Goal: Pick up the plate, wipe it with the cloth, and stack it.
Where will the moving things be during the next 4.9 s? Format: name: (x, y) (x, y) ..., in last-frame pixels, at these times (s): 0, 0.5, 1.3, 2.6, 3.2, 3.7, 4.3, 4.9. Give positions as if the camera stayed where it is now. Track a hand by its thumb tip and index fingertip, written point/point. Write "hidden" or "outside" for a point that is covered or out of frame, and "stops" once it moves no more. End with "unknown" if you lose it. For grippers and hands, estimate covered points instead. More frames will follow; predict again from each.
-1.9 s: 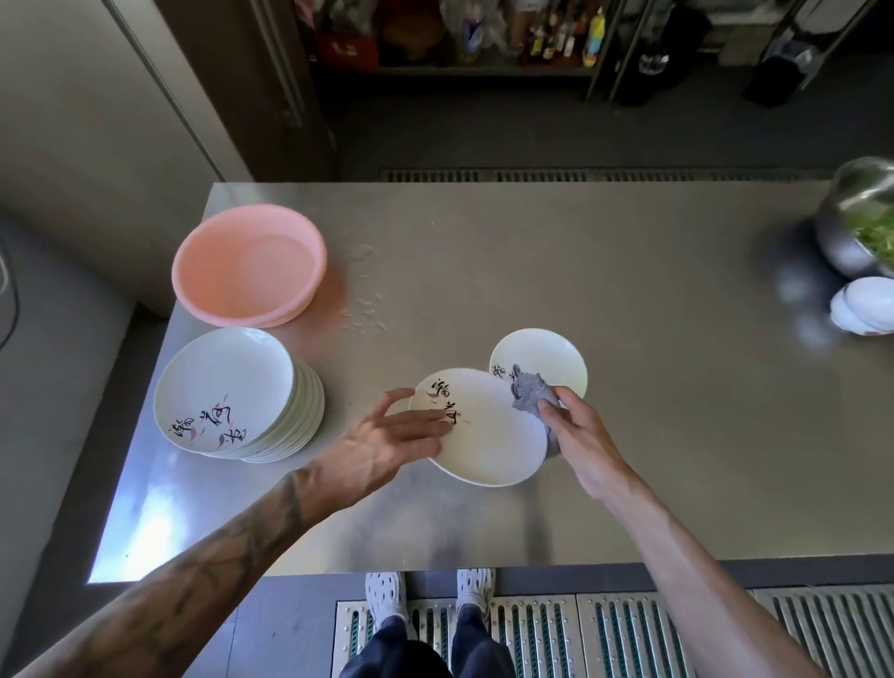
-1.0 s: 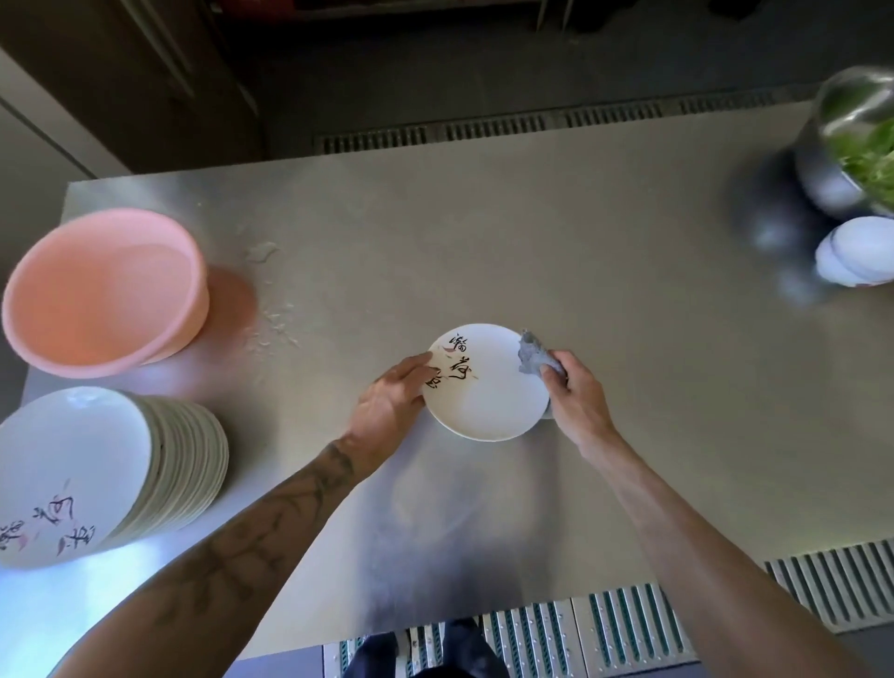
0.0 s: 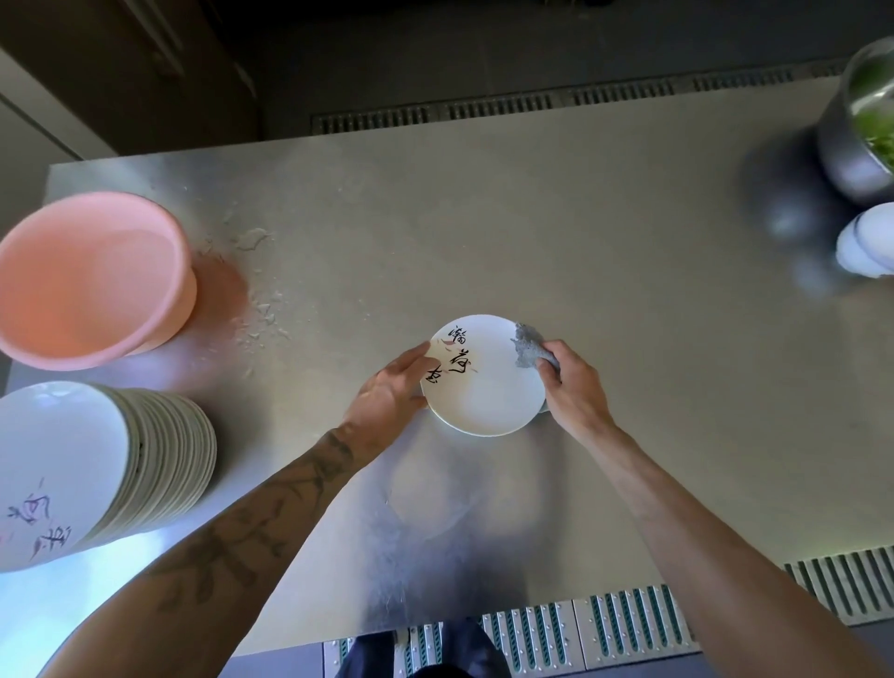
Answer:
gray cloth: (531, 348) (529, 349) (457, 397) (335, 490) (357, 455) (351, 462) (345, 468) (325, 499)
white plate with calligraphy: (40, 474) (40, 474) (40, 474) (56, 474) (332, 508) (366, 502) stops
left hand: (421, 405)/(431, 367) (425, 406)/(432, 365) (203, 444)/(199, 415) outside (251, 511)/(274, 488) (339, 556)/(310, 476) (336, 565)/(302, 475) (333, 565)/(302, 475)
right hand: (547, 360)/(533, 353) (547, 362)/(532, 358) (473, 391)/(465, 377) (354, 474)/(333, 477) (380, 471)/(365, 459) (352, 492)/(354, 465) (350, 496)/(346, 465) (319, 524)/(310, 499)

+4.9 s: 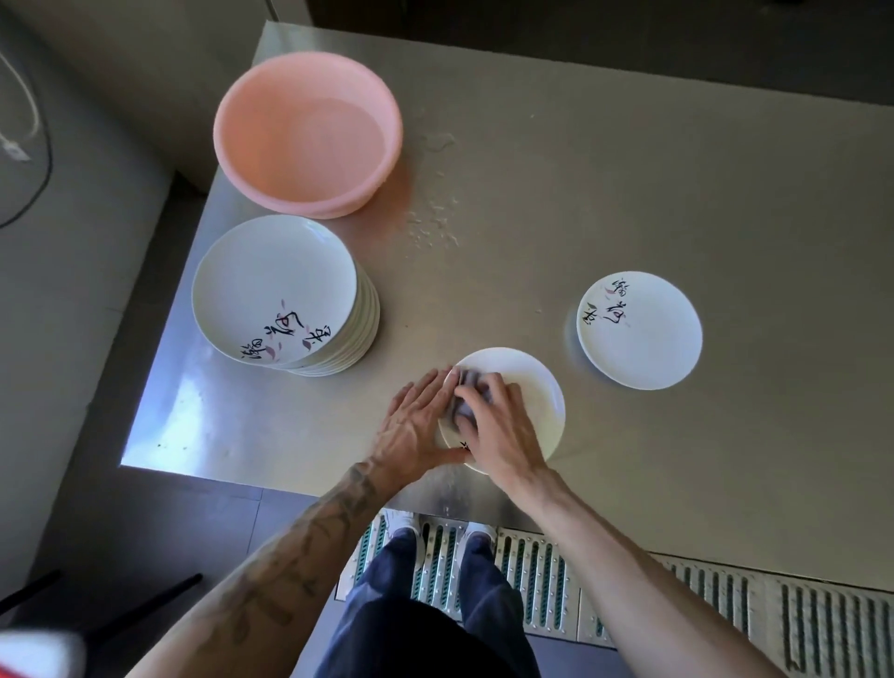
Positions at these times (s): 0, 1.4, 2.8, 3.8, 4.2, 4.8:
gray cloth: (471, 396) (474, 383) (541, 430) (513, 356) (533, 338) (547, 319)
white plate with calligraphy: (501, 410) (501, 413) (501, 415) (515, 415) (516, 419) (513, 396)
left hand: (475, 452)/(452, 369) (477, 459)/(452, 366) (475, 460)/(453, 373) (488, 412)/(478, 421) (487, 413)/(480, 415) (480, 399)/(478, 393)
right hand: (461, 416)/(456, 391) (470, 408)/(470, 376) (541, 458)/(538, 436) (525, 385)/(520, 352) (545, 365)/(543, 336) (555, 345)/(555, 308)

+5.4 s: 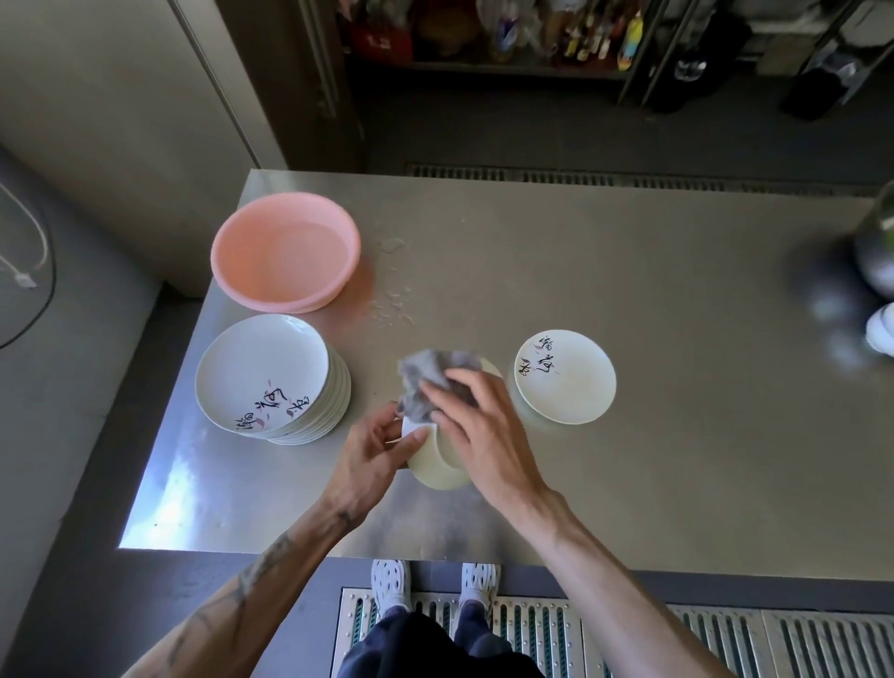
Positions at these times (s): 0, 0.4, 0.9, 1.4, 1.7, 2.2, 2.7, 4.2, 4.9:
gray cloth: (433, 380) (461, 355) (490, 398) (464, 421) (460, 425) (437, 400) (490, 384) (538, 426) (583, 416)
white plate with calligraphy: (453, 422) (448, 414) (454, 391) (448, 398) (452, 408) (462, 428) (454, 425) (474, 432) (524, 400)
left hand: (423, 433)/(424, 426) (420, 423)/(420, 416) (426, 413)/(423, 411) (434, 427)/(425, 431) (439, 438)/(432, 439) (444, 441)/(447, 434) (427, 436)/(426, 435) (414, 454)/(441, 459) (481, 431)/(475, 408)
right hand: (437, 410)/(427, 377) (472, 381)/(465, 357) (497, 416)/(496, 392) (463, 449)/(463, 422) (460, 458)/(461, 423) (446, 432)/(430, 399) (500, 375)/(490, 379) (547, 421)/(535, 422) (588, 417)/(584, 399)

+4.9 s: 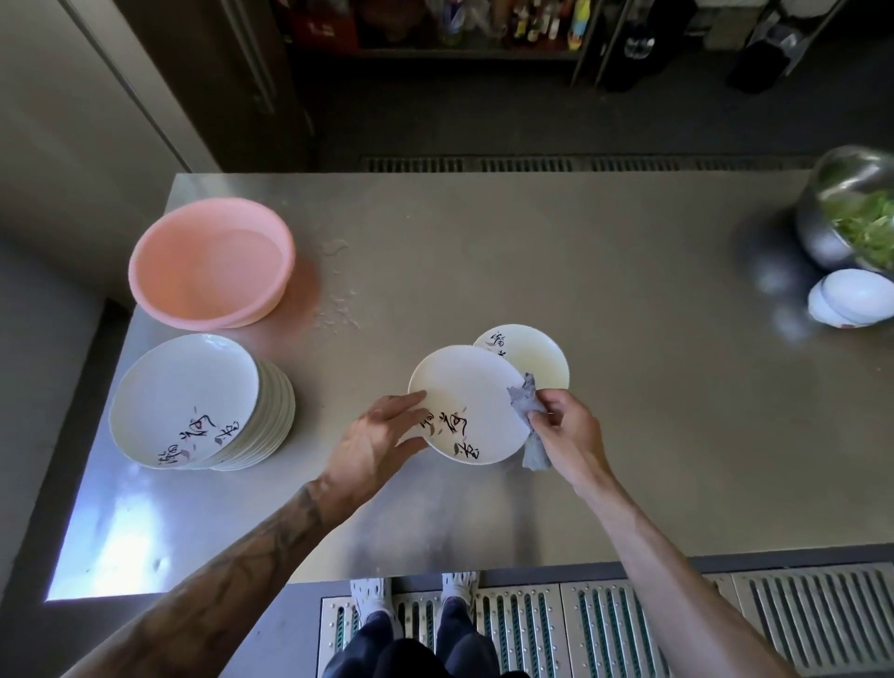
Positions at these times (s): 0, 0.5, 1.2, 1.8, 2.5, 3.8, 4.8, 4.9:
gray cloth: (531, 415) (567, 381) (563, 375) (506, 356) (423, 410) (424, 454) (399, 438) (412, 457)
white plate with calligraphy: (469, 404) (517, 369) stops
white plate with calligraphy: (184, 401) (184, 401) (184, 401) (184, 401) (198, 401) (403, 478) stops
left hand: (426, 440)/(419, 417) (491, 403)/(485, 374) (488, 406)/(481, 368) (341, 377)/(339, 352) (168, 408)/(149, 388) (354, 482)/(367, 455) (380, 512)/(357, 440) (379, 512)/(355, 440)
right hand: (536, 416)/(530, 399) (577, 382)/(570, 371) (577, 382)/(569, 373) (517, 362)/(512, 354) (436, 414)/(424, 405) (429, 472)/(427, 454) (400, 458)/(398, 431) (414, 481)/(413, 454)

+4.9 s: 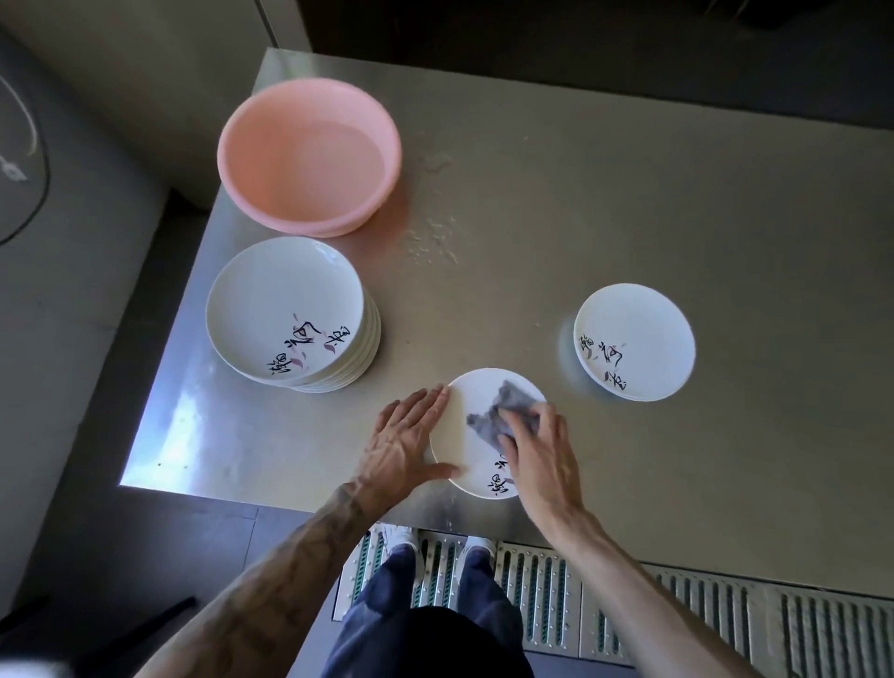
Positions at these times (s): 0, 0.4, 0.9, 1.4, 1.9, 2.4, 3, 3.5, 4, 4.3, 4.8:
gray cloth: (501, 417) (484, 395) (502, 440) (476, 458) (487, 393) (504, 419) (496, 437) (515, 424) (497, 474) (555, 461) (546, 392)
white plate with calligraphy: (490, 433) (492, 434) (492, 433) (494, 435) (491, 435) (491, 433) (491, 434) (492, 434) (493, 433) (492, 424) (513, 434)
left hand: (464, 469)/(442, 386) (462, 470)/(443, 385) (463, 472)/(442, 388) (462, 476)/(442, 389) (461, 477)/(444, 387) (460, 476)/(440, 386) (462, 480)/(440, 387) (463, 479)/(442, 388) (465, 489)/(456, 418) (446, 465)/(457, 423) (493, 433)/(467, 453)
right hand: (501, 442)/(503, 413) (487, 413)/(489, 379) (508, 474)/(505, 436) (481, 480)/(481, 463) (493, 415)/(491, 382) (514, 441)/(510, 415) (500, 468)/(499, 440) (522, 451)/(519, 420) (502, 500)/(500, 484) (560, 482)/(556, 460) (553, 412)/(548, 382)

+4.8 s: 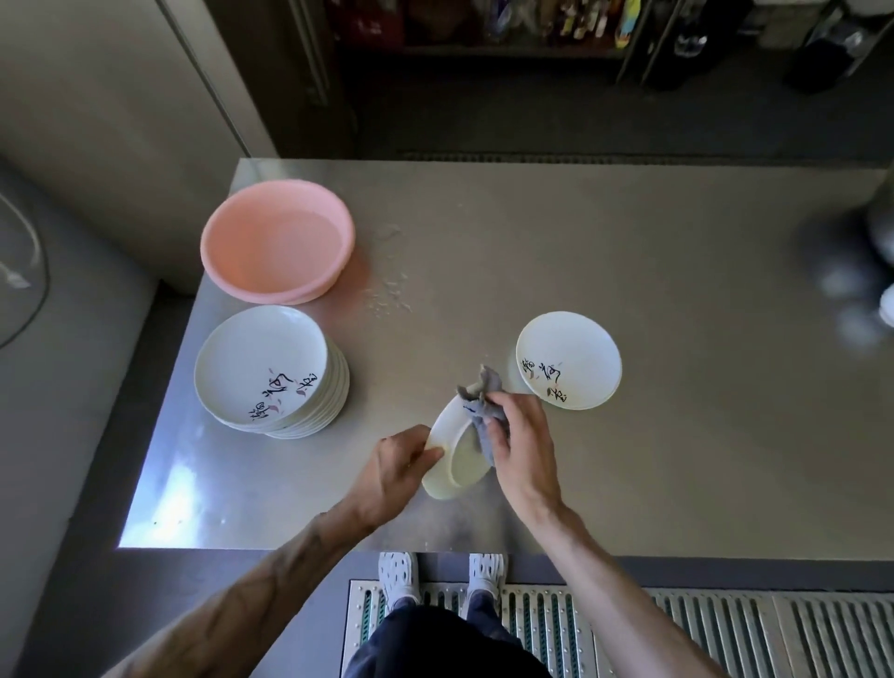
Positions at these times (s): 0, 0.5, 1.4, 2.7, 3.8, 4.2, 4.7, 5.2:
gray cloth: (483, 405) (449, 391) (458, 368) (450, 408) (466, 344) (476, 425) (487, 419) (536, 402)
white plate with calligraphy: (461, 445) (457, 452) (452, 442) (442, 372) (448, 409) (443, 385) (454, 397) (483, 389)
left hand: (442, 444)/(421, 464) (427, 466)/(428, 454) (420, 455)/(418, 442) (417, 408)/(411, 405) (417, 425)/(417, 415) (419, 415)/(413, 408) (425, 422)/(423, 413) (430, 411)/(439, 408)
right hand: (491, 421)/(483, 396) (471, 415)/(453, 390) (480, 394)/(459, 360) (447, 437)/(455, 393) (480, 351)/(470, 329) (479, 425)/(470, 419) (488, 434)/(484, 407) (544, 384)/(531, 355)

